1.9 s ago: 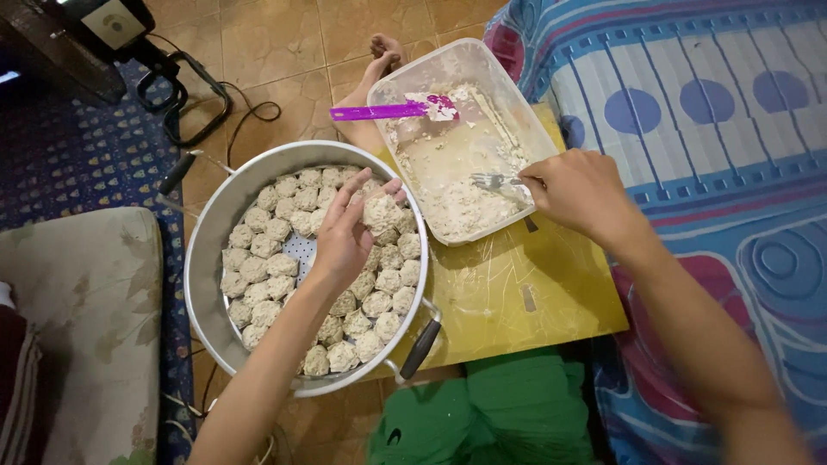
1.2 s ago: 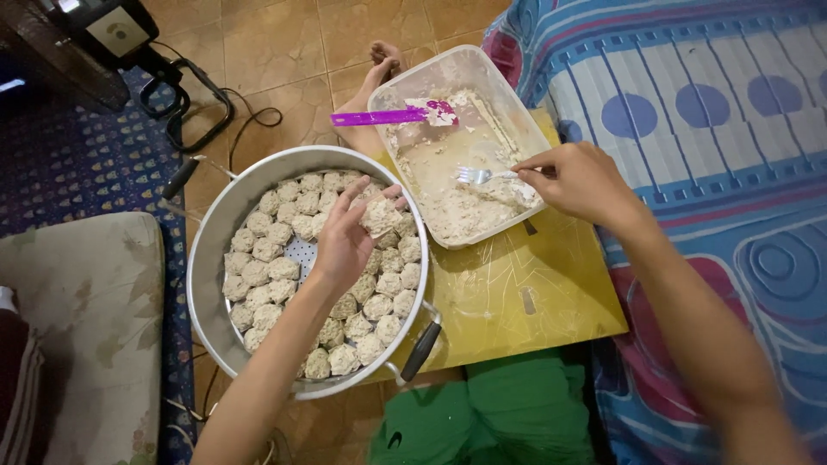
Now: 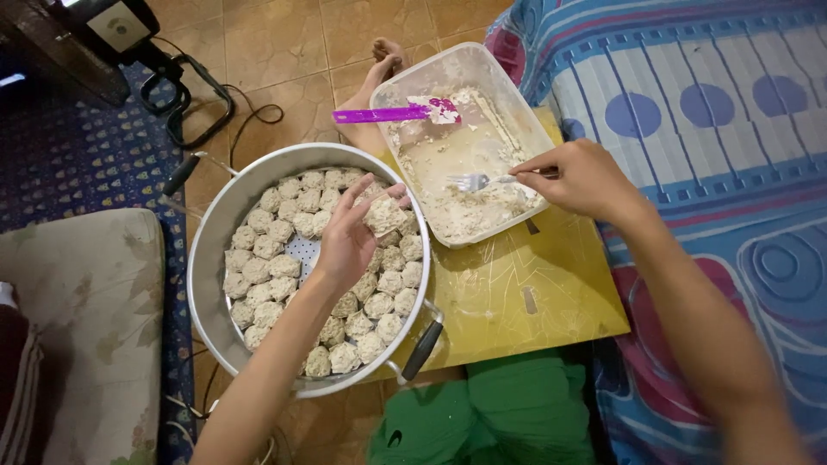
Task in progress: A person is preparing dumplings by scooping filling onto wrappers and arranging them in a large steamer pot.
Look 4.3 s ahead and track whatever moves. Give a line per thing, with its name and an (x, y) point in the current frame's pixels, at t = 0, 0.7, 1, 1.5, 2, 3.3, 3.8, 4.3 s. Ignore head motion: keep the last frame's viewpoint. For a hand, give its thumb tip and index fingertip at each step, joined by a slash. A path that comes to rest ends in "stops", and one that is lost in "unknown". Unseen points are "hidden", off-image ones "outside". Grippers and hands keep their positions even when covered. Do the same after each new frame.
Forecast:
metal fork: (499, 180) (430, 205) (439, 191) (438, 202) (437, 205) (431, 206) (429, 210) (433, 221)
right hand: (525, 180)/(519, 175) (477, 207)/(446, 202) (493, 199)/(458, 193) (495, 206)/(454, 203) (490, 209)/(453, 210) (487, 207)/(450, 206) (479, 213)/(448, 210) (479, 223)/(460, 216)

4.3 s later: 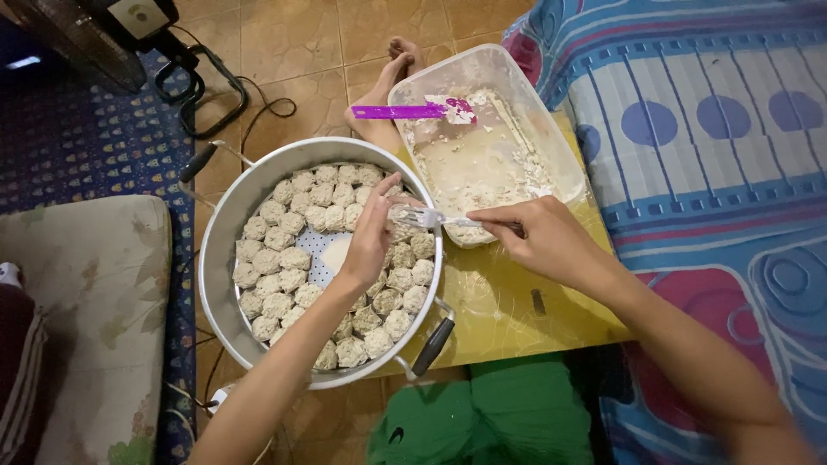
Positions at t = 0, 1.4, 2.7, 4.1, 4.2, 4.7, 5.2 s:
metal fork: (447, 221) (444, 211) (442, 220) (428, 236) (425, 238) (426, 232) (525, 158)
dumpling: (402, 222) (397, 214) (388, 213) (371, 209) (370, 209) (372, 212) (381, 208)
left hand: (377, 198)/(396, 175) (373, 191)/(390, 174) (365, 190)/(390, 189) (340, 187)/(370, 183) (340, 187)/(369, 182) (343, 189)/(372, 185) (381, 201)/(379, 177)
right hand: (493, 225)/(475, 217) (493, 226)/(460, 217) (505, 220)/(461, 217) (476, 253)/(437, 236) (472, 260)/(431, 242) (481, 254)/(439, 234) (567, 173)/(543, 159)

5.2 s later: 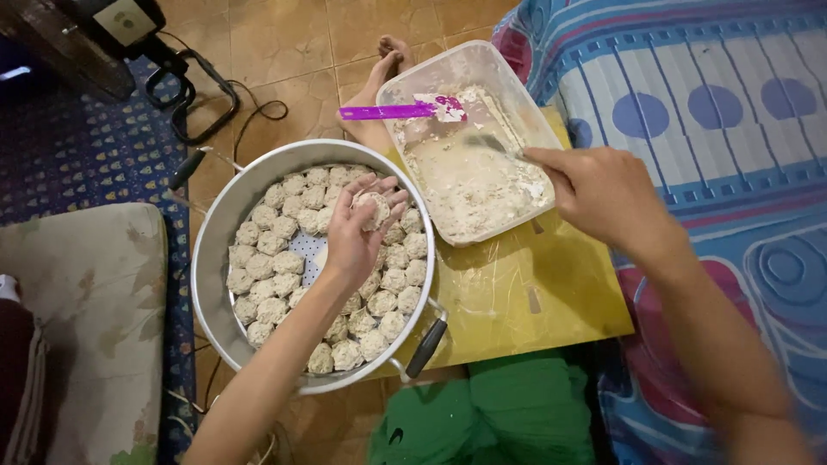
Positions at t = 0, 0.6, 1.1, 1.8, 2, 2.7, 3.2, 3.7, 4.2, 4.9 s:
metal fork: (512, 154) (516, 176) (510, 186) (490, 211) (492, 202) (438, 199) (431, 209) (435, 197) (434, 200) (432, 209)
left hand: (371, 202)/(368, 178) (375, 203)/(371, 181) (375, 201)/(374, 179) (362, 196)/(374, 179) (351, 191)/(376, 178) (377, 203)/(385, 180) (365, 193)/(379, 189) (364, 191)/(365, 182) (338, 186)/(366, 190) (353, 189)/(371, 179)
right hand: (554, 168)/(530, 154) (551, 170)/(545, 172) (538, 178)/(534, 179) (522, 201)/(517, 199) (531, 191)/(523, 191) (501, 212)/(455, 197) (491, 229)/(452, 216) (492, 213)/(459, 205) stops

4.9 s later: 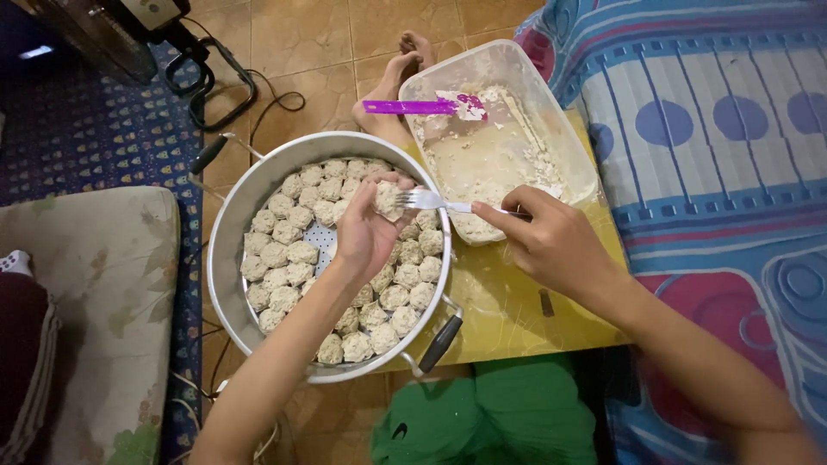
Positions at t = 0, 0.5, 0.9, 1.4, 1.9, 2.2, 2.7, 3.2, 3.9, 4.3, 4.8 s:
metal fork: (451, 205) (439, 205) (439, 226) (447, 209) (437, 213) (437, 215) (444, 208) (437, 212) (436, 219) (438, 216) (442, 208)
right hand: (510, 219)/(475, 206) (496, 230)/(456, 209) (498, 236)/(461, 223) (507, 227)/(467, 213) (497, 227)/(458, 212) (491, 233)/(453, 215) (499, 231)/(460, 208) (492, 237)/(452, 214) (491, 242)/(451, 224) (493, 239)/(454, 217) (502, 227)/(460, 211)

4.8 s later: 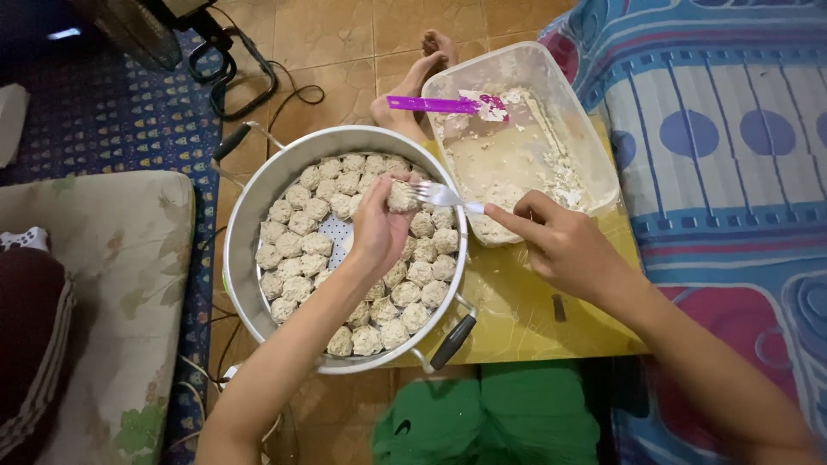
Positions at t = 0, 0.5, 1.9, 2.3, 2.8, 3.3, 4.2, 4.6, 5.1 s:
metal fork: (467, 204) (466, 209) (469, 228) (468, 218) (469, 226) (466, 227) (464, 211) (464, 219) (474, 204)
dumpling: (402, 196) (408, 200) (413, 232) (414, 232) (413, 232) (411, 231) (406, 200) stops
left hand: (382, 177)/(397, 172) (389, 179)/(407, 176) (402, 173)/(429, 230) (407, 172)/(438, 214) (399, 173)/(430, 231) (394, 174)/(428, 230) (373, 177)/(408, 175) (370, 179)/(395, 183) (382, 182)/(404, 177)
right hand: (527, 226)/(485, 208) (526, 229)/(485, 211) (530, 234)/(490, 225) (529, 229)/(488, 217) (528, 237)/(487, 226) (526, 238)/(484, 229) (522, 233)/(482, 216) (520, 239)/(480, 222) (538, 223)/(494, 205)

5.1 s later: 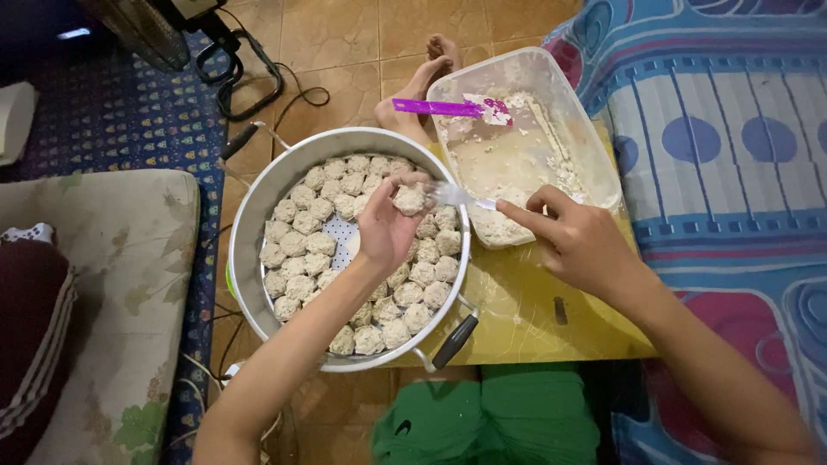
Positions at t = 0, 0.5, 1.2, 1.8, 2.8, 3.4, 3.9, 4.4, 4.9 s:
metal fork: (478, 201) (463, 214) (461, 218) (461, 215) (480, 196) stops
dumpling: (410, 199) (408, 205) (410, 208) (413, 208) (370, 187) (337, 221) stops
left hand: (386, 180)/(408, 175) (380, 175)/(409, 181) (382, 180)/(415, 176) (387, 176)/(420, 174) (376, 178)/(371, 159) (349, 227)/(340, 209) (349, 227)/(338, 212) (346, 237)/(339, 204) (340, 229)/(339, 203)
right hand: (543, 222)/(498, 203) (518, 239)/(480, 218) (517, 244)/(477, 221) (518, 238)/(479, 218) (527, 216)/(497, 201) stops

